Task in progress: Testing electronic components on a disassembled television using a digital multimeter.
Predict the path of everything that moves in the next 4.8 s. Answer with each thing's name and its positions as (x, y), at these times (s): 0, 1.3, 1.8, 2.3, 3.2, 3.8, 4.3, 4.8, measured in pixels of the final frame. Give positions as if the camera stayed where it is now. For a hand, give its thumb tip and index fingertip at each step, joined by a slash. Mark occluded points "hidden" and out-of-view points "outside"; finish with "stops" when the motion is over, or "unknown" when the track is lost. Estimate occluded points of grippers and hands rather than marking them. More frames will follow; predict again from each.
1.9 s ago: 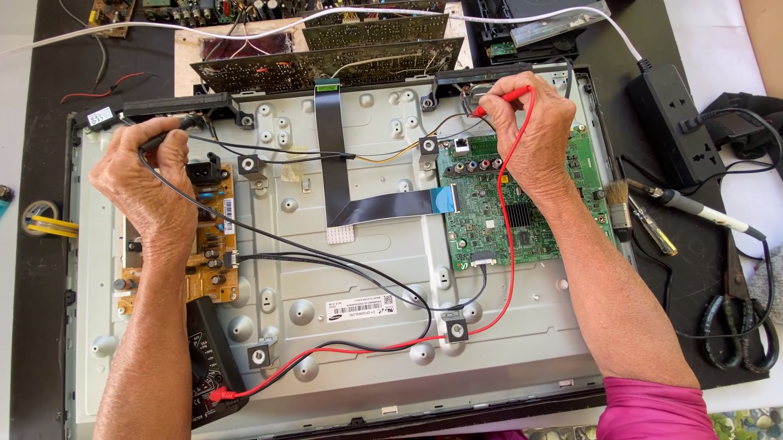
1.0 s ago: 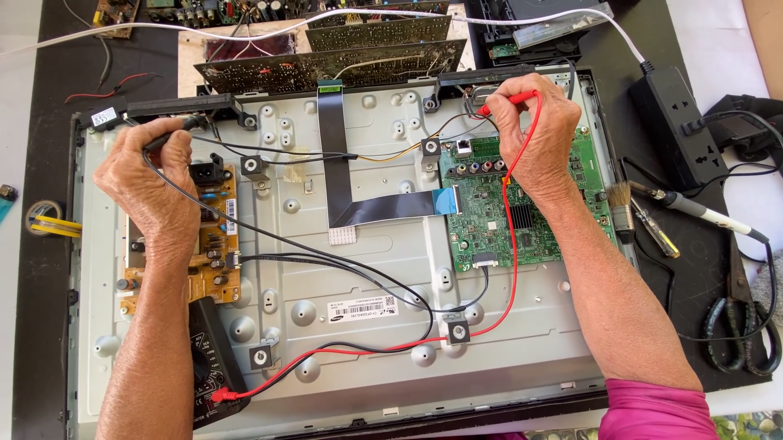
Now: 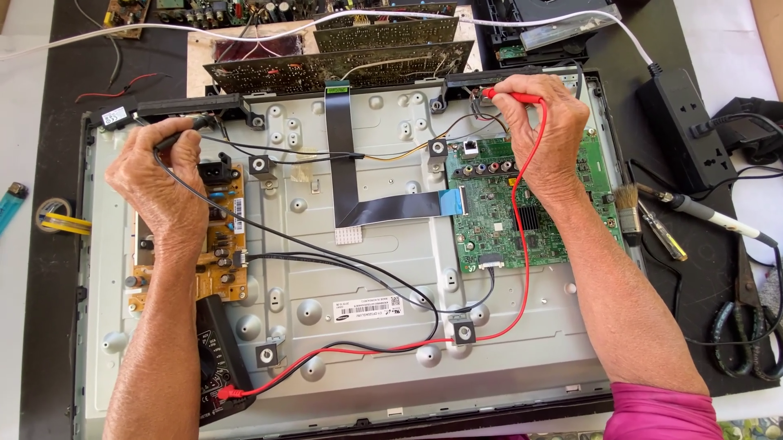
red multimeter probe: (514, 97) (517, 94) (528, 92) (516, 98) (522, 100) (623, 56) (592, 110) (602, 118)
black multimeter probe: (182, 132) (410, 117) (441, 92) (444, 90) (453, 100) stops
left hand: (189, 124)/(189, 121) (422, 115)/(423, 112) (457, 86)/(454, 85) (456, 90)/(457, 84) (464, 101)/(461, 95) stops
right hand: (498, 89)/(499, 88) (508, 82)/(504, 95) (519, 77)/(515, 98) (505, 82)/(502, 102) (510, 86)/(507, 103) (611, 52)/(607, 48) (587, 96)/(580, 102) (595, 104)/(585, 116)

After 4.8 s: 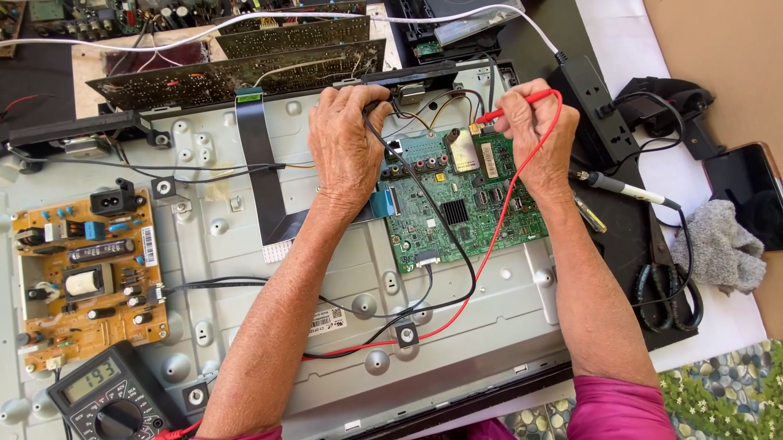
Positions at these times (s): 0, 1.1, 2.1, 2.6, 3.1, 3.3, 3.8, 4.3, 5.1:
red multimeter probe: (515, 106) (495, 97) (503, 100) (506, 99) (507, 99) stops
black multimeter probe: (377, 103) (372, 101) (370, 101) (361, 99) (366, 101) stops
right hand: (506, 93)/(500, 105) (484, 80)/(489, 97) (495, 82)/(491, 100) (498, 81)/(493, 100) (499, 82)/(495, 101) (499, 82)/(496, 99) (496, 84)/(495, 101) (500, 84)/(495, 101) (504, 83)/(501, 103)

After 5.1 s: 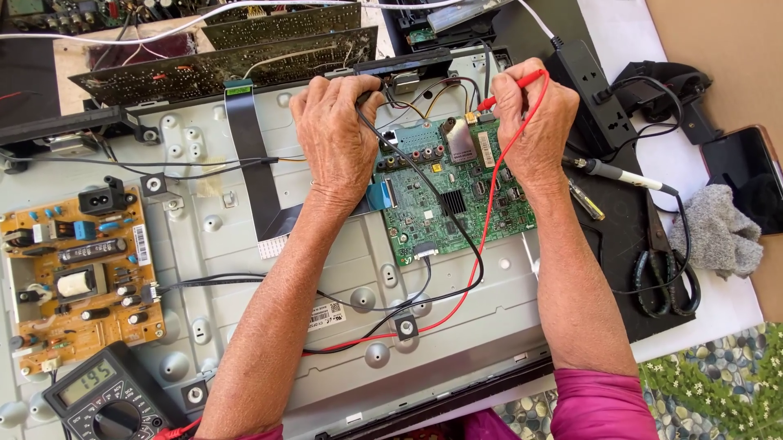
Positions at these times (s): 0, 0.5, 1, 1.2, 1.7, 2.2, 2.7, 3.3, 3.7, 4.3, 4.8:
red multimeter probe: (511, 89) (509, 92) (505, 94) (501, 98) (492, 103) (500, 102) (501, 102) (507, 98) (522, 89) (526, 91) (519, 91)
right hand: (504, 71)/(500, 92) (501, 73)/(498, 94) (497, 76)/(495, 94) (491, 81)/(493, 96) (482, 87)/(485, 99) (490, 86)/(492, 105) (492, 86)/(493, 104) (500, 81)/(497, 97) (518, 72)/(513, 92) (522, 71)/(517, 92) (510, 73)/(506, 94)

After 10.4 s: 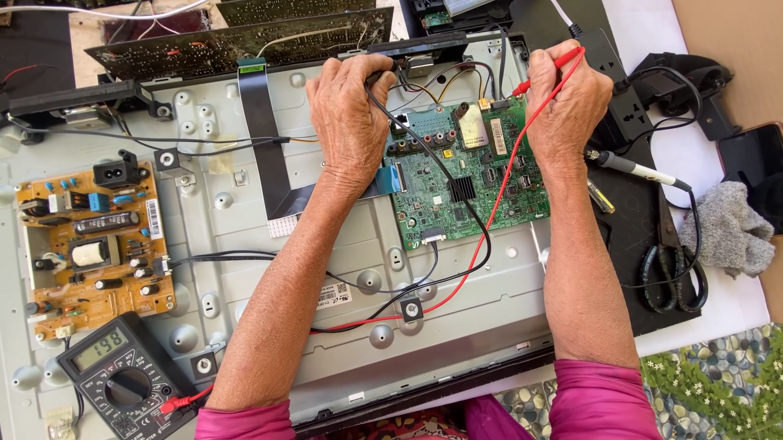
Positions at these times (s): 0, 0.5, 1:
black multimeter probe: (377, 76) (381, 74) (379, 43)
left hand: (393, 73)/(388, 68) (399, 72)/(392, 67) (397, 44)/(381, 27)

